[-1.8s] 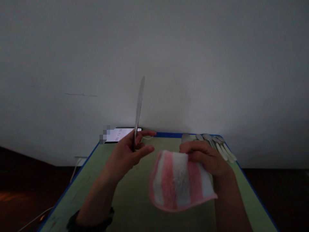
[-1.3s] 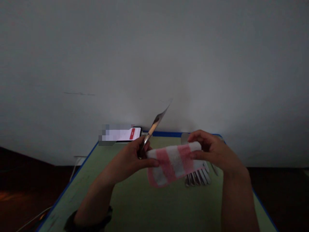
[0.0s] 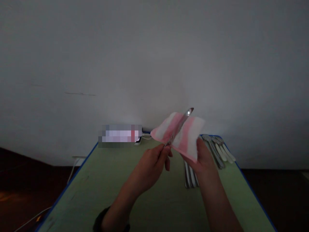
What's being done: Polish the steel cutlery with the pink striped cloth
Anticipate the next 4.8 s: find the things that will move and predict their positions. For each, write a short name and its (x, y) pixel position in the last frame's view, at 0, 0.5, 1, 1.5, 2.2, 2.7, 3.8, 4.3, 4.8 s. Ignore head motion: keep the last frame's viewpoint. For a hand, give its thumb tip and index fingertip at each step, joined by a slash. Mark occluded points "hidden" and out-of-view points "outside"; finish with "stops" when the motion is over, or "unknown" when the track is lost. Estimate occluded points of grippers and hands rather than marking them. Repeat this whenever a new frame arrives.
steel table knife: (173, 137) (174, 153) (169, 141) (172, 150) (189, 149) (176, 135) (186, 128) (192, 149) (176, 130)
pink and white striped cloth: (189, 134) (173, 132) (176, 121) (173, 132) (208, 125) (170, 132) (165, 137) (216, 123) (169, 133)
left hand: (169, 149)/(171, 160) (177, 160)/(174, 173) (167, 151)/(169, 159) (174, 154)/(173, 165) (172, 165)/(178, 173) (169, 154)/(163, 169) (164, 157)/(162, 171) (170, 166)/(160, 189) (170, 158)/(166, 173)

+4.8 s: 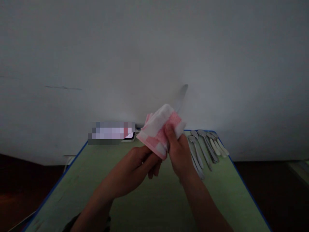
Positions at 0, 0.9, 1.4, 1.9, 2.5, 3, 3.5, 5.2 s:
steel table knife: (168, 126) (175, 132) (167, 148) (165, 149) (162, 143) (168, 139) (165, 135) (166, 134)
pink and white striped cloth: (161, 129) (174, 123) (188, 124) (172, 134) (165, 139) (173, 127) (165, 119) (165, 123)
left hand: (162, 155)/(158, 170) (160, 155)/(157, 160) (158, 169)/(155, 172) (168, 161)/(164, 168) (164, 156)/(166, 157) (164, 150)/(165, 146) (161, 147)/(158, 144) (162, 149)/(159, 147)
right hand: (167, 127)/(163, 142) (182, 121)/(172, 131) (189, 118)/(183, 125) (172, 128)/(164, 131) (168, 134)/(160, 135) (176, 122)/(167, 128) (169, 116)/(161, 121) (170, 118)/(162, 122)

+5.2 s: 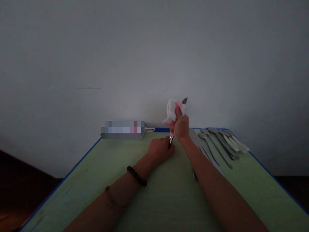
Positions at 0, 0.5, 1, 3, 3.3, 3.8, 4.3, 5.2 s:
steel table knife: (174, 130) (180, 131) (165, 138) (171, 131) (162, 133) (176, 130) (169, 135) (168, 137)
pink and white striped cloth: (173, 113) (191, 103) (171, 110) (174, 105) (156, 121) (185, 99) (165, 113) (161, 114)
left hand: (171, 145)/(168, 145) (179, 145)/(178, 153) (161, 146)/(162, 164) (165, 144)/(167, 161) (160, 140)/(164, 155) (171, 148)/(169, 167) (169, 146)/(169, 163) (170, 148)/(174, 163)
right hand: (178, 107)/(170, 114) (193, 97)/(185, 105) (175, 101)/(168, 113) (180, 97)/(171, 113) (158, 111)/(161, 123) (193, 89)/(181, 99) (169, 103)/(164, 115) (163, 103)/(166, 118)

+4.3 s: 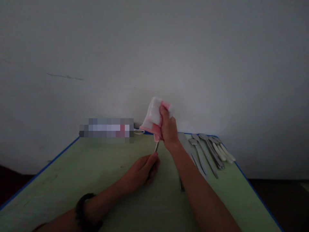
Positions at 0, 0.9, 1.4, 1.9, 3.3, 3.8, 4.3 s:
steel table knife: (158, 142) (157, 144) (151, 138) (165, 133) (160, 136) (167, 137) (170, 139)
pink and white striped cloth: (156, 117) (152, 119) (147, 122) (169, 108) (157, 122) hidden hidden
left hand: (157, 154)/(156, 172) (158, 156)/(160, 172) (149, 147)/(149, 165) (155, 153)/(153, 174) (160, 163)/(161, 170) (158, 159)/(155, 181) (160, 162)/(157, 184)
right hand: (162, 107)/(156, 119) (155, 108)/(157, 124) (153, 111)/(154, 128) (176, 100)/(169, 117) (161, 113)/(161, 126) unknown

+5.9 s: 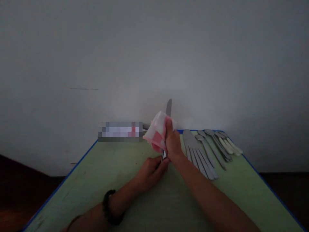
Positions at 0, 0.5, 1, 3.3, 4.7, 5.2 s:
steel table knife: (166, 139) (168, 149) (164, 145) (157, 151) (165, 151) (167, 153)
pink and white striped cloth: (158, 131) (160, 148) (159, 143) (153, 154) (160, 147) (161, 148)
left hand: (168, 161)/(163, 172) (164, 166)/(156, 181) (159, 155)/(157, 169) (165, 175)/(164, 180) (164, 173)/(161, 176) (165, 180)/(160, 179)
right hand: (170, 122)/(163, 135) (168, 140)/(163, 149) (166, 143)/(160, 147) (158, 146)/(158, 158) (165, 143)/(161, 145) (166, 142)/(161, 146)

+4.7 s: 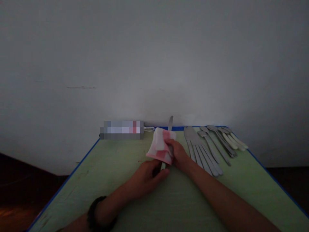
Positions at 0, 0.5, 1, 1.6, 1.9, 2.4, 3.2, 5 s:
steel table knife: (167, 148) (169, 150) (168, 154) (170, 163) (170, 165) (167, 157) (166, 167) (161, 166)
pink and white striped cloth: (161, 145) (163, 145) (164, 143) (171, 142) (167, 142) (162, 144) (165, 143) (165, 139)
left hand: (167, 171)/(164, 174) (168, 178)/(163, 177) (163, 180)/(162, 184) (169, 181)/(163, 186) (167, 185)/(162, 187) (163, 172)/(162, 172) (165, 181)/(161, 186) (164, 175)/(157, 186)
right hand: (166, 140)/(163, 142) (168, 139)/(163, 143) (170, 136)/(166, 144) (176, 136)/(168, 143) (174, 136)/(170, 143) (169, 137)/(163, 142) (172, 134)/(166, 144) (175, 132)/(167, 137)

